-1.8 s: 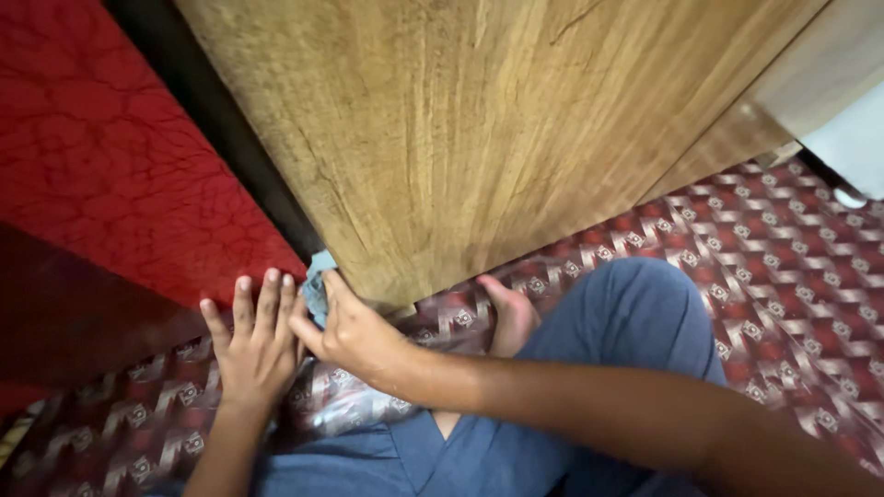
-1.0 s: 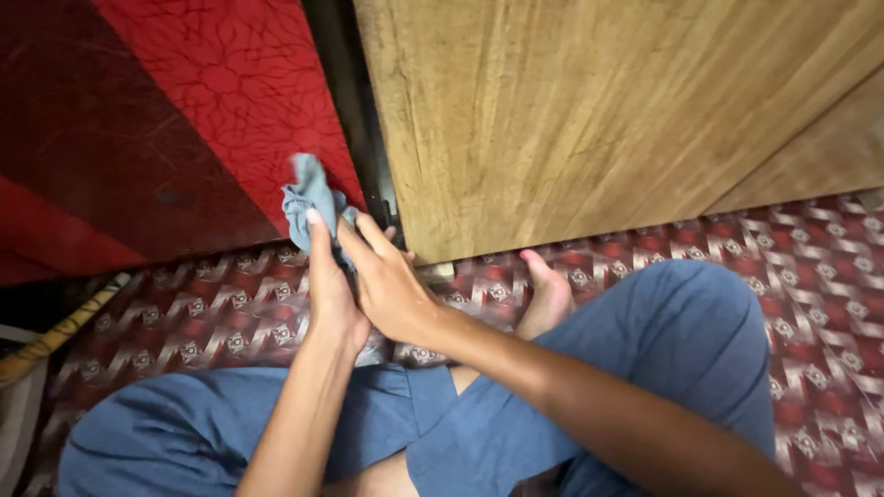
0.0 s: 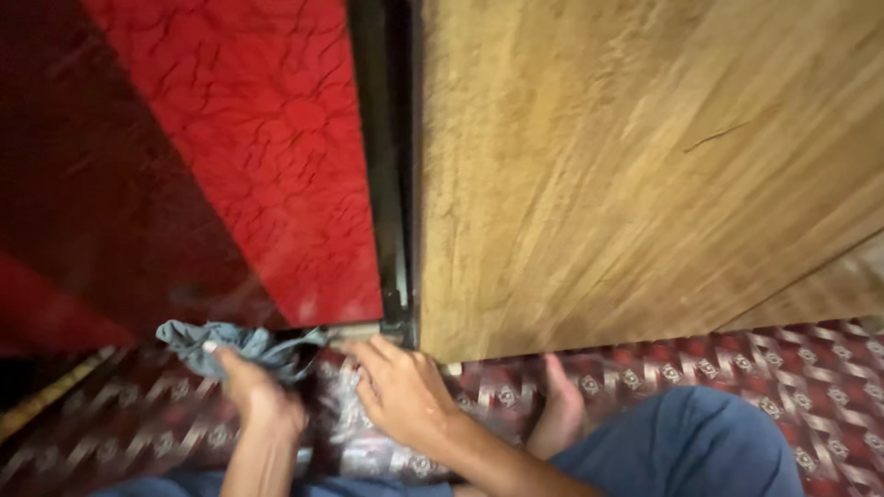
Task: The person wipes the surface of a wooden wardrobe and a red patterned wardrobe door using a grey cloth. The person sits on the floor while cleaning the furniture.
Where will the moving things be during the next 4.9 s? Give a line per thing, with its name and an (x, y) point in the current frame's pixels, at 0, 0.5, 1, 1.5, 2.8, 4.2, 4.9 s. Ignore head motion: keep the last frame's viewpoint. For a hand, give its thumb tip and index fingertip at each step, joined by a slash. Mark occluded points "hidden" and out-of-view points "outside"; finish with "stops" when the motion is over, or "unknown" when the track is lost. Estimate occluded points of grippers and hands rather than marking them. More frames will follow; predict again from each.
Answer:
grey-blue cloth: (235, 348) (264, 334) (224, 346) (203, 358) (252, 350) (142, 374) (63, 397)
left hand: (210, 343)/(246, 325) (223, 332)/(254, 315) (171, 331)/(219, 302) (182, 348)/(212, 322) (252, 345)/(263, 334) (138, 365)/(153, 352) (94, 376)/(106, 363)
right hand: (361, 376)/(346, 341) (342, 356)/(321, 305) (330, 352)/(302, 292) (343, 354)/(312, 298) (345, 352)/(319, 304) (354, 351)/(328, 308) (348, 366)/(328, 323)

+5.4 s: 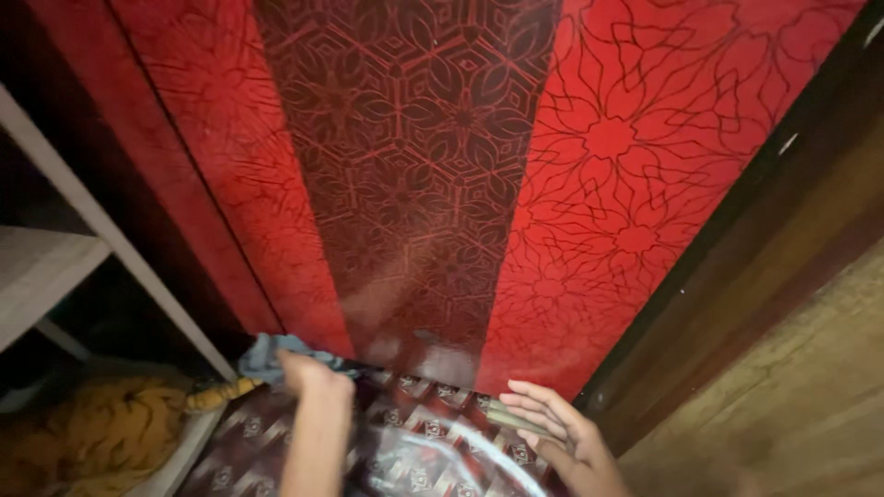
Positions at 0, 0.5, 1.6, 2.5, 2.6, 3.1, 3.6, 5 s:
grey-blue cloth: (280, 356) (349, 361) (390, 367) (465, 391) (471, 392) (478, 394) (457, 391) (372, 359)
left hand: (276, 344)/(294, 338) (341, 351)/(366, 346) (378, 360)/(412, 358) (449, 380)/(487, 378) (456, 381)/(496, 384) (469, 382)/(514, 399) (434, 373)/(484, 376) (365, 346)/(377, 349)

